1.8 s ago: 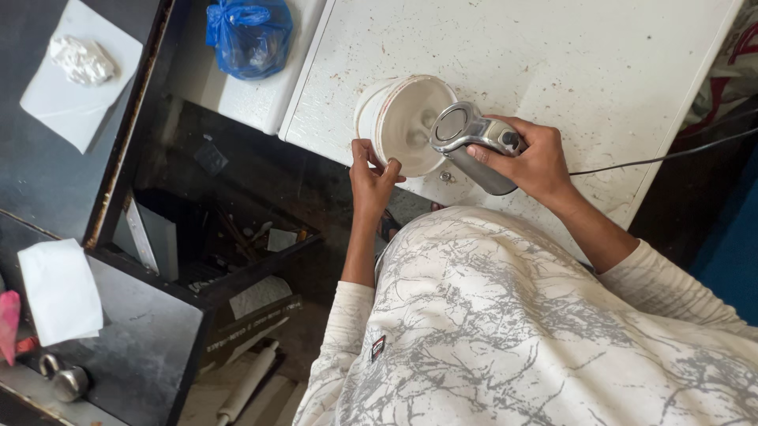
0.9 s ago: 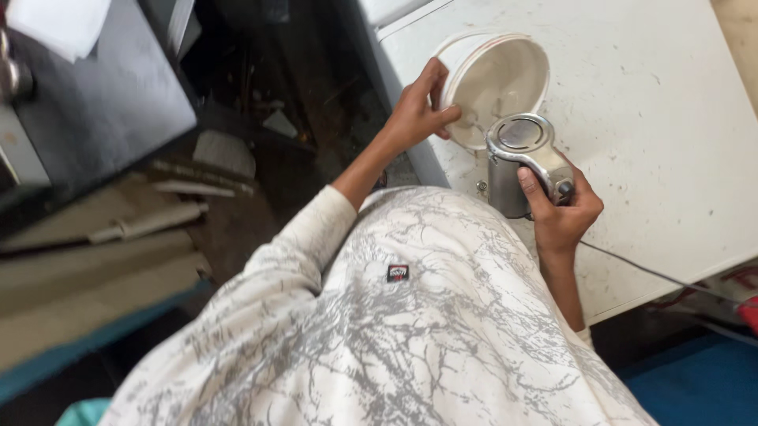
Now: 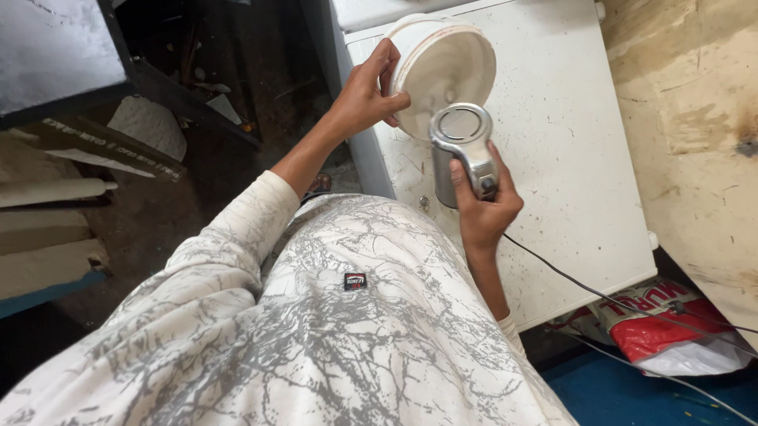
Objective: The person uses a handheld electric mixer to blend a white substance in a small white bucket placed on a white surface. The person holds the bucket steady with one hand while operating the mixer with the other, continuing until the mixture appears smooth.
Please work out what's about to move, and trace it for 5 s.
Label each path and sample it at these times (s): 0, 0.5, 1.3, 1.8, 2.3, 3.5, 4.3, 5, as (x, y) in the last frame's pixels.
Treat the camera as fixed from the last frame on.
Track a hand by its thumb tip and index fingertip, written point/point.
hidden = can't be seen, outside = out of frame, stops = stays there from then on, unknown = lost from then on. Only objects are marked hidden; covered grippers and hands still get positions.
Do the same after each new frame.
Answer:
small white plastic bucket: (441, 76) (433, 89) (463, 116) (454, 110) (438, 116) (478, 118) (460, 81) (451, 79)
silver electric hand mixer: (462, 154) (469, 163) (499, 176) (499, 169) (502, 196) (522, 180) (495, 149) (475, 136)
left hand: (403, 97)/(396, 69) (397, 104)/(388, 79) (430, 116)/(423, 95) (423, 114)/(418, 89) (415, 115)/(420, 83) (449, 114)/(447, 86) (422, 94)/(415, 66) (417, 94)/(406, 70)
right hand: (457, 166)/(490, 145) (471, 165)/(495, 148) (491, 181)/(514, 167) (481, 181)/(510, 157) (481, 208)/(511, 181) (505, 194)/(530, 176) (492, 151)/(516, 133) (467, 153)/(499, 133)

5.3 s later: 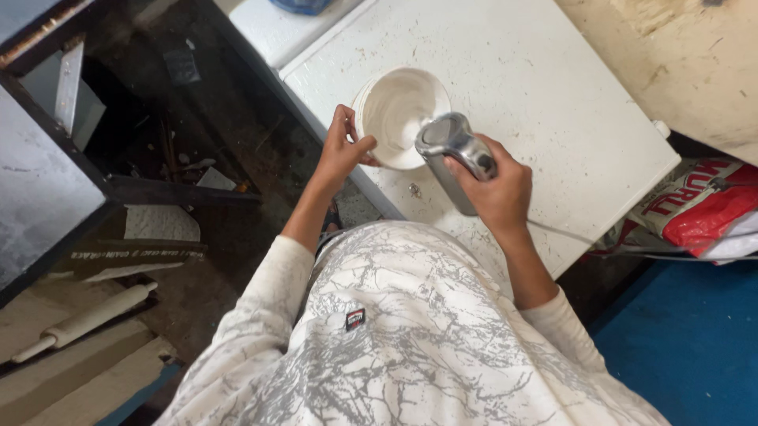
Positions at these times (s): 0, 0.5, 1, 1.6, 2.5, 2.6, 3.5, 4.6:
small white plastic bucket: (402, 117) (402, 125) (408, 130) (414, 130) (419, 128) (415, 128) (425, 125) (394, 127)
silver electric hand mixer: (454, 159) (459, 136) (463, 145) (455, 125) (466, 137) (462, 137) (469, 148) (459, 142)
left hand: (373, 138)/(357, 123) (374, 133)/(361, 132) (375, 128)/(366, 118) (383, 126)/(374, 116) (389, 125)/(377, 115) (389, 126)/(377, 115) (393, 128)/(384, 112) (366, 126)/(359, 111)
right hand: (449, 160)/(472, 133) (444, 125)/(464, 105) (443, 137)/(460, 118) (433, 117)/(450, 104) (486, 123)/(466, 98) (479, 120)/(464, 105) (460, 115)/(474, 126) (434, 119)/(456, 118)

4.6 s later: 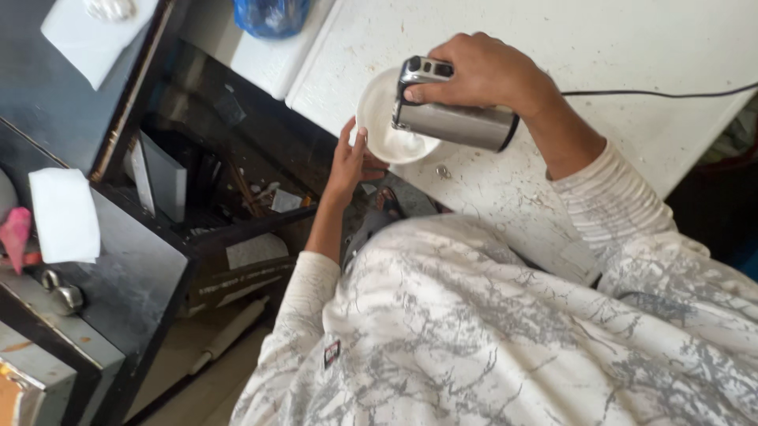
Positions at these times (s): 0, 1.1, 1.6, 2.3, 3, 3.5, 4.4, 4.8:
small white plastic bucket: (393, 118) (417, 108) (421, 110) (420, 117) (420, 112) stops
silver electric hand mixer: (450, 111) (471, 116) (468, 98) (430, 102) (455, 84) (438, 85) (431, 90) (442, 85)
left hand: (365, 130)/(357, 118) (383, 122)/(374, 112) (386, 119)/(382, 107) stops
right hand: (413, 102)/(440, 87) (451, 112)/(471, 85) (444, 97)/(450, 72) (422, 100)/(419, 79) (443, 87)/(449, 60) (423, 85)/(424, 58) (418, 90)/(419, 68) (430, 86)/(434, 62)

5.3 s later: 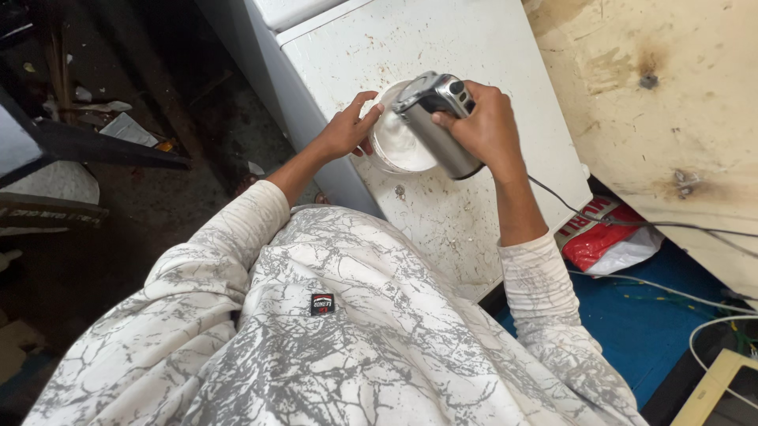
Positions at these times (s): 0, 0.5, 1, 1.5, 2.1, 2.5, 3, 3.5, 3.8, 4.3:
silver electric hand mixer: (442, 123) (440, 126) (432, 127) (439, 131) (460, 143) (437, 130) (439, 132) (436, 133) (460, 134) (462, 135)
right hand: (434, 116)/(445, 103) (431, 119)/(443, 102) (420, 119)/(434, 106) (431, 123)/(442, 109) (448, 134)/(460, 120) (432, 122)/(446, 114) (434, 125)/(444, 118) (431, 129)/(439, 116) (452, 127)/(465, 115) (457, 125)/(471, 112)

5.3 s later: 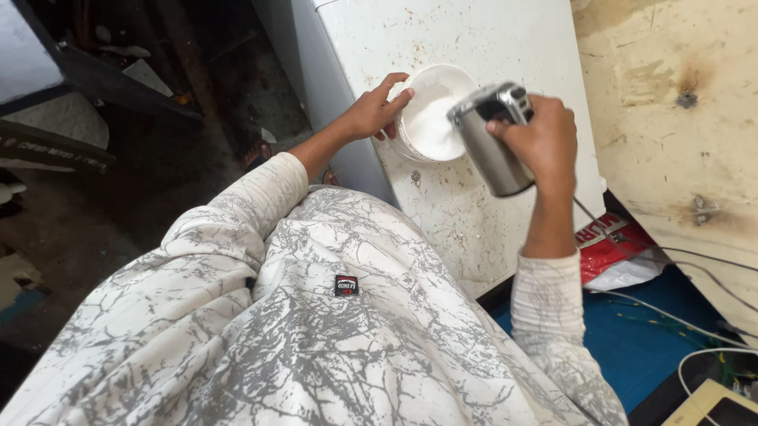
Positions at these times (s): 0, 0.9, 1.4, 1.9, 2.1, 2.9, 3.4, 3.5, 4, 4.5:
silver electric hand mixer: (495, 137) (494, 140) (498, 138) (503, 134) (471, 121) (491, 138) (479, 141) stops
right hand: (490, 132)/(506, 122) (491, 132)/(506, 123) (489, 130)/(508, 119) (492, 125)/(512, 120) (467, 117)/(486, 109) (485, 128)/(503, 120) (481, 134)/(499, 128) (482, 129)/(495, 115) stops

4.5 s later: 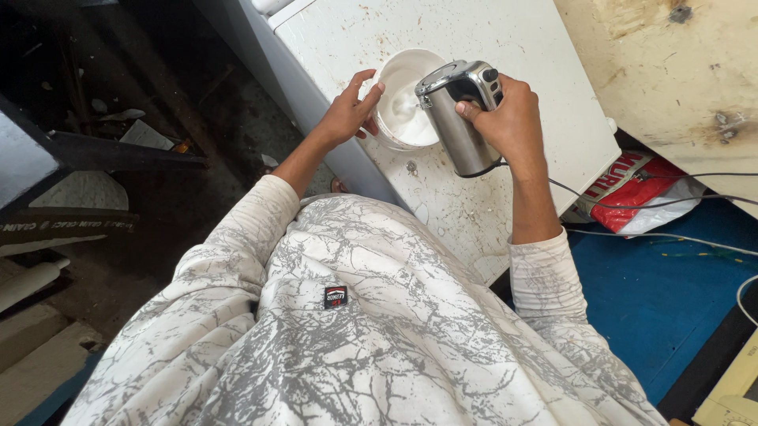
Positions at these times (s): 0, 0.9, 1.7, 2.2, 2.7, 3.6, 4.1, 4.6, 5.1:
silver electric hand mixer: (463, 117) (449, 93) (479, 114) (456, 114) (462, 126) (461, 121) (460, 124) (451, 132) (438, 101)
right hand: (457, 108)/(471, 94) (441, 86)/(457, 75) (473, 105)/(488, 91) (486, 87)/(469, 75) (485, 90)/(473, 85) (485, 83)/(473, 99) (487, 84)/(471, 106) (448, 128)/(467, 133) (436, 103)/(450, 89)

